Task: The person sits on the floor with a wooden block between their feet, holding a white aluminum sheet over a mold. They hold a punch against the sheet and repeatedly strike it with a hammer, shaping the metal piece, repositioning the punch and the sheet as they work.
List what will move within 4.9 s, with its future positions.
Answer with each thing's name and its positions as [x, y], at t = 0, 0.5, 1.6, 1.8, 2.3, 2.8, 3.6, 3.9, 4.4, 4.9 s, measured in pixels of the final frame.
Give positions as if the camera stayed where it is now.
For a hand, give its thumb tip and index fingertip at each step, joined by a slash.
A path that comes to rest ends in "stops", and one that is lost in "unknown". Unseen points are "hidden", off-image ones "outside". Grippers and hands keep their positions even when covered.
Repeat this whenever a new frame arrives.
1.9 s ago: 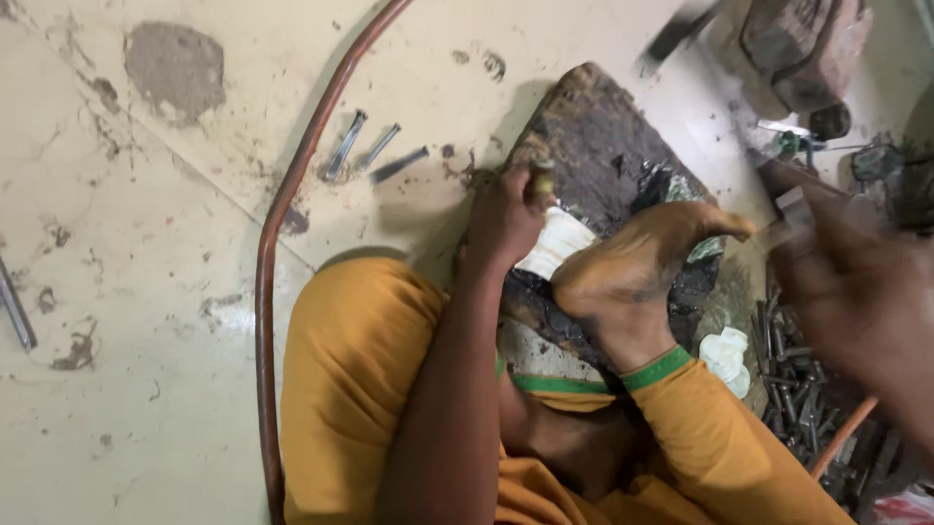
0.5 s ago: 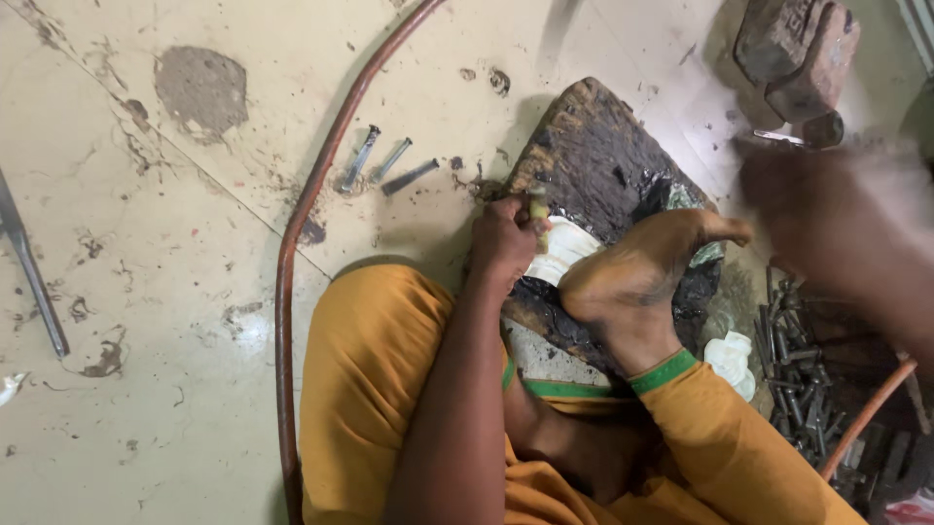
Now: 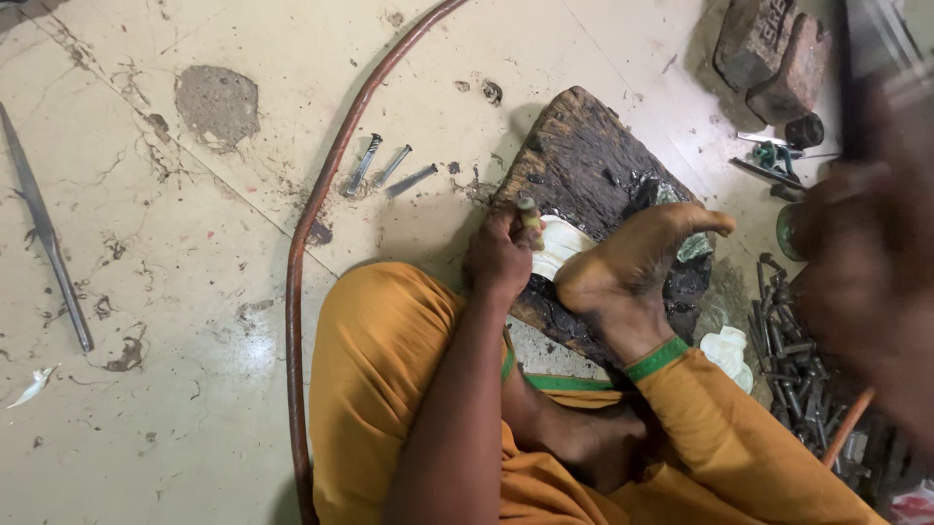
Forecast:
dark-handled steel hammer: [873, 73] [654, 209] [746, 267] [762, 277] [823, 202] [920, 277] [732, 187] [679, 74] [572, 198] [743, 83]
metal punch with yellowish wrap: [530, 217] [548, 226] [573, 240] [580, 249] [545, 226] [550, 228] [503, 220] [525, 218] stops
left hand: [533, 228]/[535, 216] [542, 235]/[557, 222] [573, 250]/[579, 231] [582, 251]/[588, 235] [534, 238]/[552, 225] [544, 235]/[553, 220] [522, 208]/[518, 205] [536, 222]/[534, 216] [539, 228]/[538, 209] [535, 224]/[536, 207]
right hand: [750, 193]/[737, 132] [722, 319]/[714, 274] [701, 376]/[701, 349] [711, 385]/[740, 359] [794, 360]/[836, 302] [844, 323]/[872, 273] [745, 329]/[774, 264] [730, 283]/[719, 168] [705, 306]/[642, 222] [763, 293]/[747, 207]

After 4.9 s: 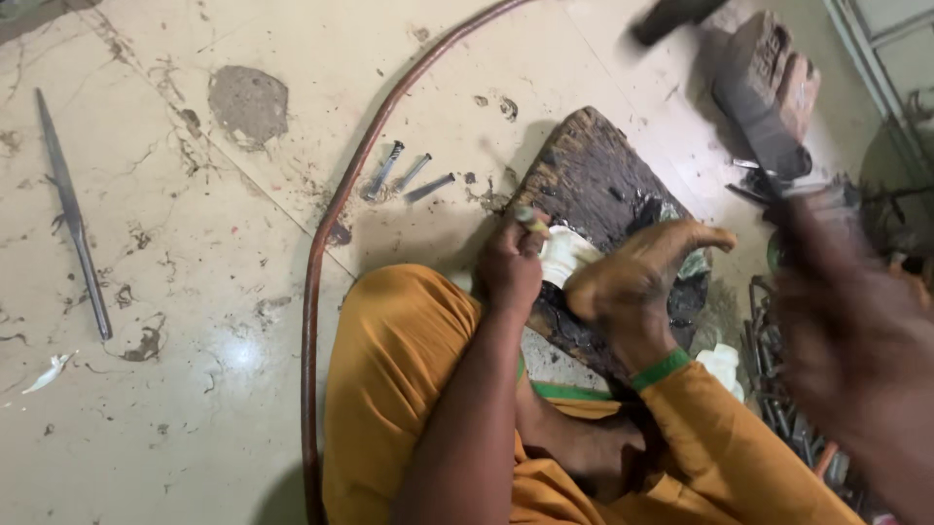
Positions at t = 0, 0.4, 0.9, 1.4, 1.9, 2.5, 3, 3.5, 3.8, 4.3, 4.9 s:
dark-handled steel hammer: [750, 114] [657, 196] [840, 292] [615, 288] [757, 319] [777, 172] [669, 207] [585, 234] [769, 152] [617, 234] [855, 237]
metal punch with yellowish wrap: [534, 226] [542, 234] [549, 245] [553, 251] [557, 250] [536, 228] [537, 230] [541, 232] [539, 229] [549, 234] [557, 242]
left hand: [540, 238]/[542, 221] [555, 243]/[554, 222] [539, 252]/[554, 231] [539, 257]/[564, 234] [543, 253]/[565, 226] [547, 232]/[546, 222] [545, 236]/[549, 228] [540, 234]/[547, 225] [543, 242]/[547, 231] [554, 244]/[555, 225] [551, 252]/[566, 235]
right hand: [763, 309]/[752, 227] [726, 318]/[725, 269] [716, 390]/[716, 348] [671, 401]/[674, 356] [715, 404]/[735, 363] [682, 313]/[674, 248] [626, 281]/[610, 231] [691, 291]/[666, 232] [635, 296]/[611, 249] [709, 308]/[682, 247] [727, 371]/[736, 321]

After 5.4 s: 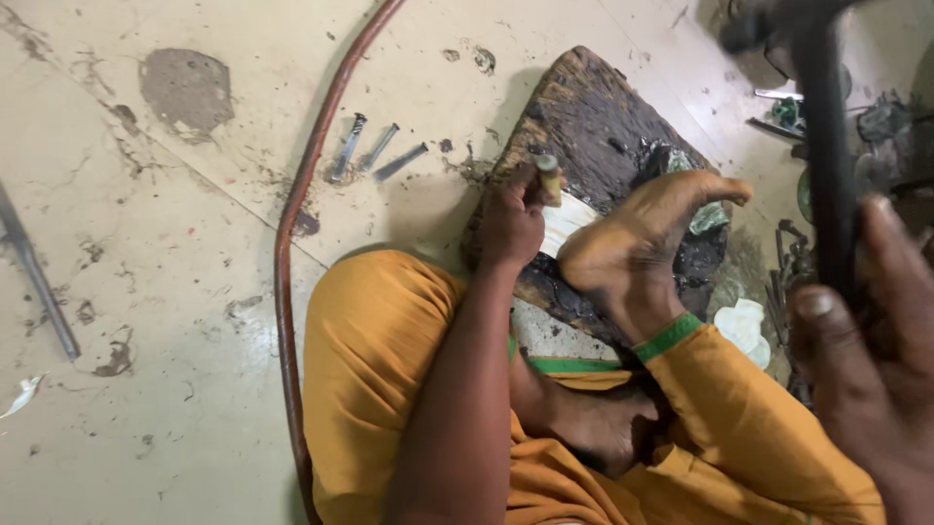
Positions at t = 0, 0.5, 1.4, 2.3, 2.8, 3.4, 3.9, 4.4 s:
dark-handled steel hammer: [827, 139] [780, 93] [714, 29] [641, 106] [608, 141] [763, 139] outside hidden
metal punch with yellowish wrap: [549, 181] [542, 182] [544, 179] [540, 178] [545, 180] [557, 185] [561, 182] [575, 192]
left hand: [543, 189]/[552, 166] [542, 186]/[548, 174] [543, 185]/[552, 168] [541, 182]/[551, 169] [543, 188]/[552, 174] [543, 195]/[556, 180] [552, 196]/[566, 174] [564, 203]/[577, 183]
right hand: [768, 276]/[814, 194] [756, 268]/[772, 197] [588, 236]/[579, 187] [595, 237]/[583, 192] [587, 241]/[571, 202] [755, 274]/[740, 232] [823, 255]/[853, 187] [806, 286]/[841, 221]

